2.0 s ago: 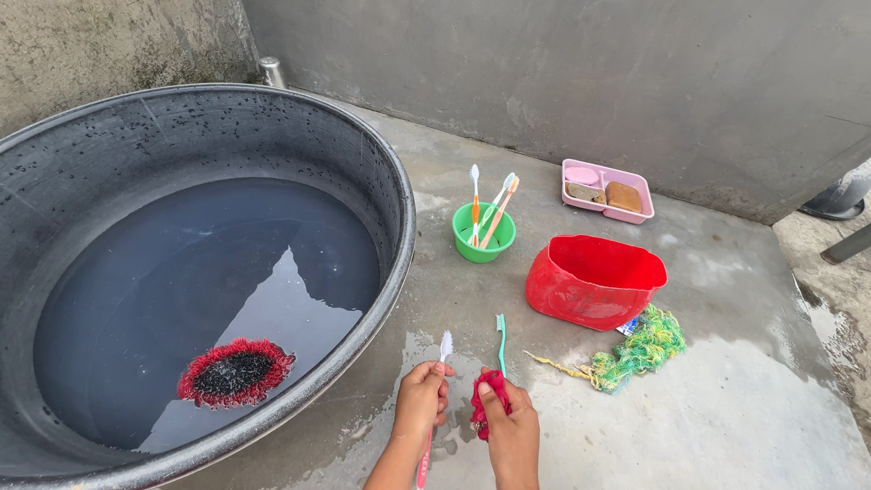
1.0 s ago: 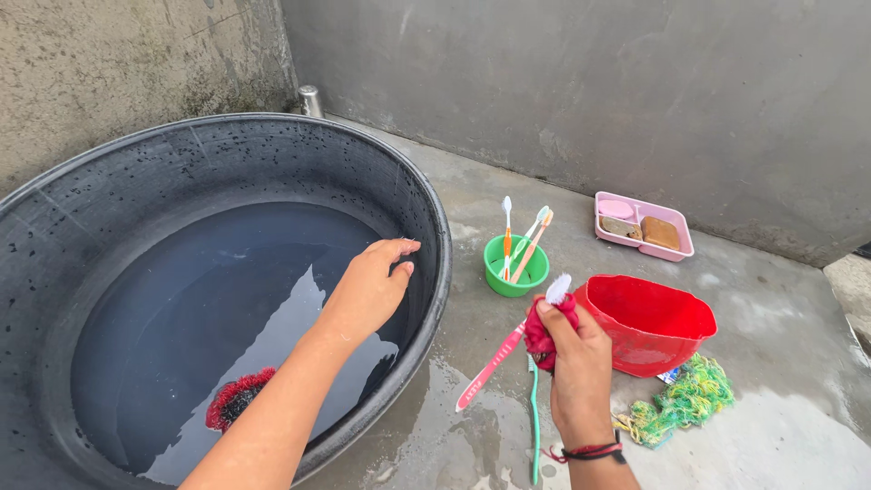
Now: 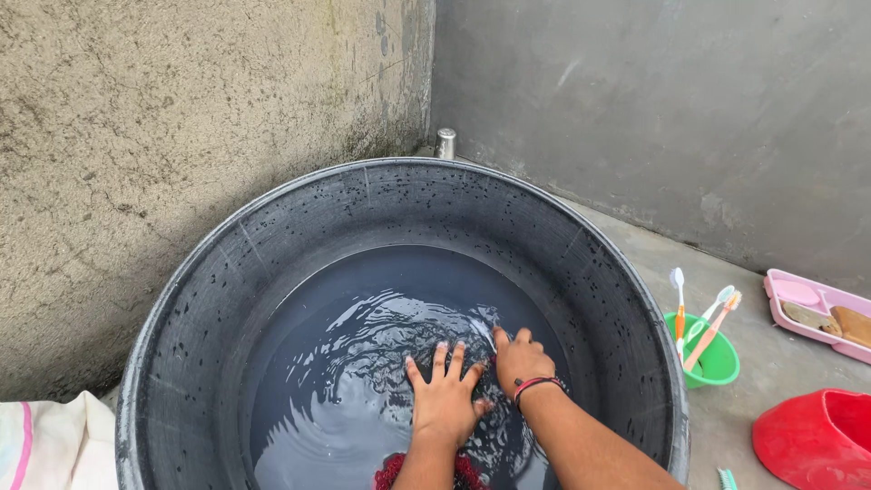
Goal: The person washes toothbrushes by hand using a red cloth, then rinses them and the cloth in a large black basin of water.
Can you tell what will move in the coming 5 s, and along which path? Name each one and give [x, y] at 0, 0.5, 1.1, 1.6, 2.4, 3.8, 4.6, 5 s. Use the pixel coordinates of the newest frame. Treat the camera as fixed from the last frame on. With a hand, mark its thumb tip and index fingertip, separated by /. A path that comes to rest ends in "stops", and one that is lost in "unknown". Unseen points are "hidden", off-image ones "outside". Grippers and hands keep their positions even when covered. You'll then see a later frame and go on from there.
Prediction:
pink and white toothbrush: [490, 342] [498, 326] [427, 342] [441, 343] [423, 376] [435, 401] [430, 392] [421, 335]
red cloth: [501, 334] [492, 349] [468, 356] [449, 361] [453, 338] [466, 342] [470, 339] [440, 328]
left hand: [489, 404]/[480, 364] [459, 384]/[460, 351] [406, 342]/[404, 332] [437, 321]/[425, 323] [406, 315]/[411, 322] [446, 362]/[436, 330] [426, 355]/[401, 330] [424, 330]/[422, 331]
right hand: [508, 363]/[499, 327] [503, 351]/[505, 341] [433, 368]/[413, 349] [461, 371]/[457, 355] [443, 354]/[463, 332] [477, 349]/[483, 334] [461, 368]/[476, 304] [435, 327]/[434, 329]

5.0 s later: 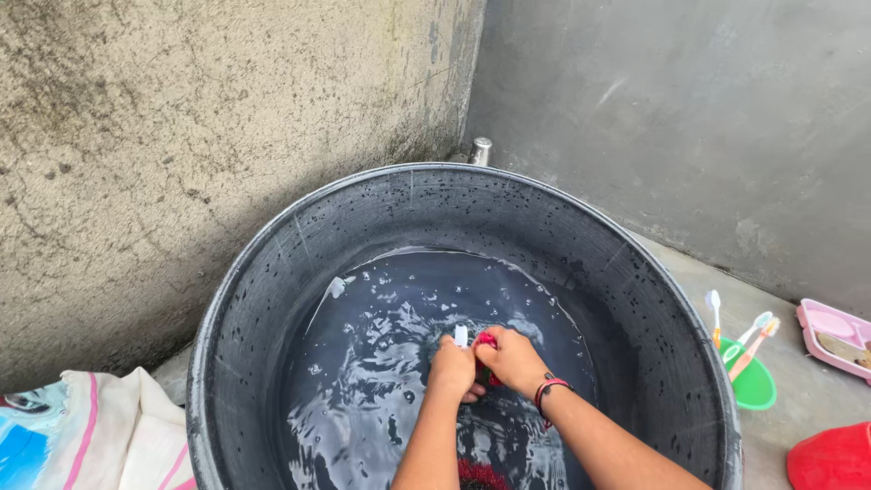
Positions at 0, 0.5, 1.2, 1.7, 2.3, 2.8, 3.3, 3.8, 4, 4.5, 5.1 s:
pink and white toothbrush: [463, 354] [518, 390] [581, 339] [704, 343] outside [867, 456] outside [776, 453] [762, 408] [746, 436] [782, 477]
red cloth: [486, 348] [582, 343] [625, 381] [731, 379] outside outside outside outside outside outside [870, 472]
left hand: [467, 349]/[463, 349] [524, 332]/[528, 341] [589, 345]/[577, 352] [718, 349]/[693, 330] [860, 476]/outside outside [827, 457]/[839, 481] [786, 410]/[797, 428] [768, 426]/[755, 435] [752, 454]/[732, 454] [792, 415]/[805, 419]
right hand: [482, 347]/[479, 349] [559, 329]/[569, 317] [624, 332]/[626, 376] [738, 331]/[703, 349] outside [858, 451]/[826, 466] outside outside outside outside/[842, 489] [864, 483]/[859, 441]

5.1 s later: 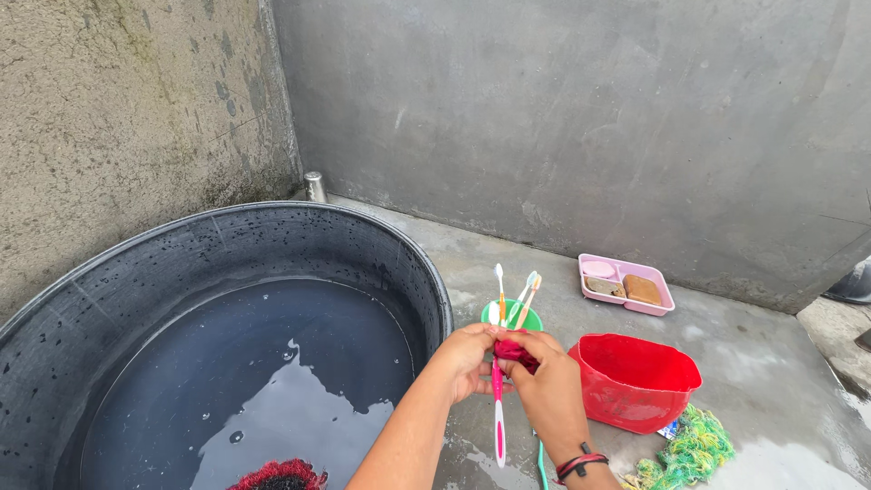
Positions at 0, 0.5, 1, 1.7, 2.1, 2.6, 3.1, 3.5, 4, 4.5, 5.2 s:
pink and white toothbrush: [497, 378] [495, 371] [491, 348] [477, 355] [476, 367] [494, 384] [484, 375] [480, 376] [476, 368] [498, 348] [483, 376]
red cloth: [512, 354] [498, 383] [494, 363] [489, 333] [477, 338] [495, 348] [495, 396] [498, 415] [510, 456] [618, 414] [498, 355]
left hand: [497, 332]/[509, 333] [486, 325]/[496, 333] [465, 308]/[475, 313] [462, 308]/[481, 306] [454, 311]/[472, 314] [476, 317]/[491, 327] [466, 312]/[479, 319] [463, 312]/[478, 321] [457, 310]/[471, 320] [464, 306]/[479, 312] [490, 317]/[504, 321]
right hand: [509, 362]/[506, 336] [508, 395]/[490, 376] outside/[513, 466] [473, 329]/[478, 313] [464, 331]/[463, 331] [483, 344]/[485, 343] [482, 393]/[484, 394] [486, 413]/[486, 415] [496, 456]/[494, 451] [612, 397]/[622, 391] [486, 344]/[485, 340]

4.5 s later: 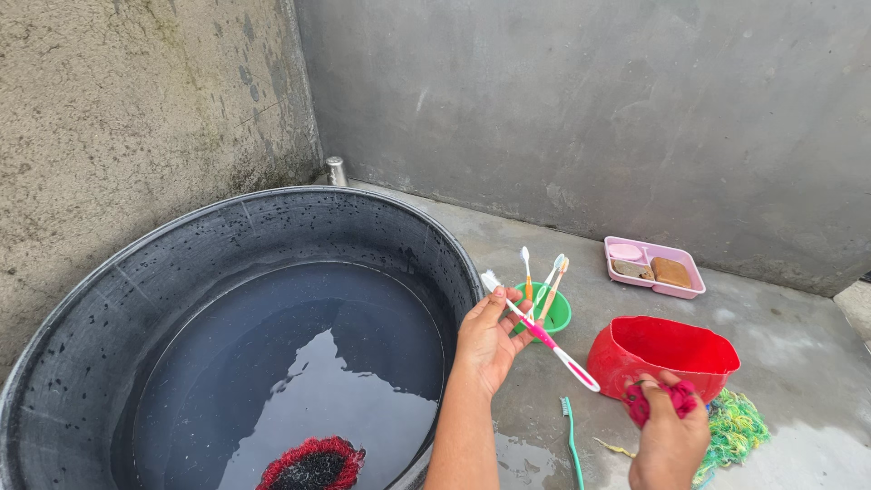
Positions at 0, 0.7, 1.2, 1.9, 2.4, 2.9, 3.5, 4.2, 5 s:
pink and white toothbrush: [536, 331] [522, 359] [531, 363] [491, 342] [493, 339] [491, 338] [494, 342] [496, 347] [490, 336]
red cloth: [659, 397] [535, 338] [543, 351] [514, 413] [541, 364] [504, 370] [513, 439] [510, 392] [506, 326]
left hand: [500, 290]/[515, 296] [528, 300]/[541, 304] [535, 300]/[546, 304] [481, 283]/[496, 293] [487, 289]/[500, 299] [485, 290]/[497, 303] [490, 293]/[501, 307] [495, 295]/[503, 307] [498, 299]/[498, 300]
right hand: [652, 381]/[662, 374] [524, 327]/[522, 324] [531, 338]/[528, 339] [502, 407]/[499, 408] [520, 364]/[525, 345] [491, 350]/[490, 358] [504, 443]/[499, 434] [523, 331]/[527, 373] [496, 327]/[506, 306]

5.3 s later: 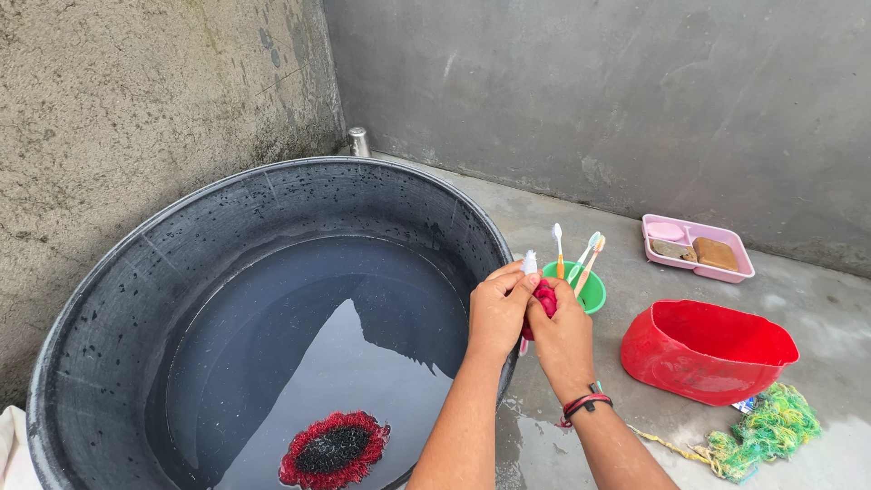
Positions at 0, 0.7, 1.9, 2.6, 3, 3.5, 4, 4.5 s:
pink and white toothbrush: [527, 309] [527, 318] [525, 328] [578, 301] [598, 281] [586, 263] [572, 265] [578, 274]
red cloth: [540, 302] [528, 352] [527, 366] [566, 362] [602, 308] [590, 281] [591, 283] [593, 314]
left hand: [534, 276]/[531, 272] [530, 283]/[530, 279] [530, 290]/[523, 286] [588, 298]/[572, 298] [609, 266]/[597, 260] [580, 255]/[579, 257] [578, 273]/[579, 287] [578, 316]/[574, 323]
right hand: [531, 292]/[535, 288] [529, 325]/[527, 326] [523, 343]/[524, 347] [554, 351]/[552, 345] [589, 296]/[588, 289] [578, 274]/[579, 270] [579, 281]/[582, 283] [587, 316]/[589, 312]

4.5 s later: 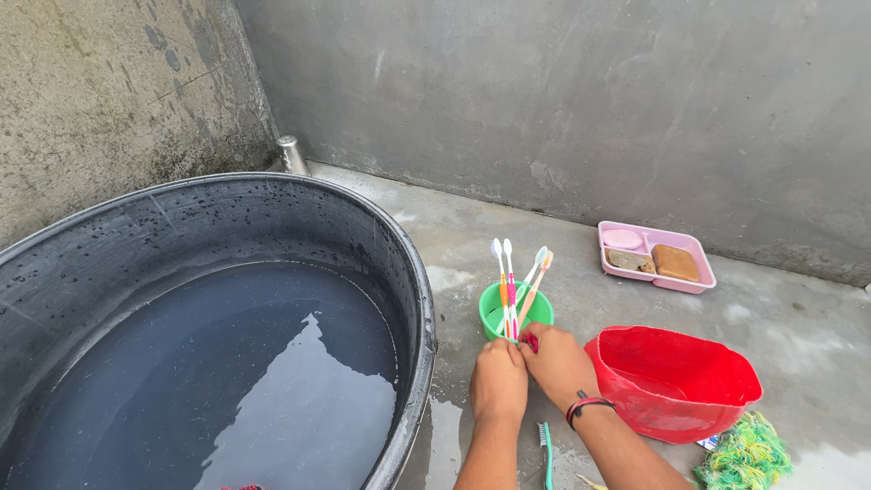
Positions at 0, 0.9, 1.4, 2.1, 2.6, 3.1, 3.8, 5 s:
red cloth: [529, 342] outside outside [455, 387] [281, 362] [223, 358] [227, 358] [314, 425]
mint green toothbrush: [550, 465] [537, 489] [516, 482] [378, 375] [275, 403] [257, 388] [250, 329] [207, 413]
left hand: [512, 346]/[510, 353] outside/[534, 478] outside/[516, 487] [371, 331]/[400, 332] [270, 379]/[287, 363] [257, 372]/[274, 365] [232, 361]/[246, 375] [214, 416]/[208, 409]
right hand: [522, 345]/[526, 340] [549, 470]/[550, 468] outside/[526, 485] [446, 393]/[460, 332] [261, 364]/[284, 334] [211, 370]/[232, 337] [211, 368]/[223, 343] [353, 416]/[365, 376]

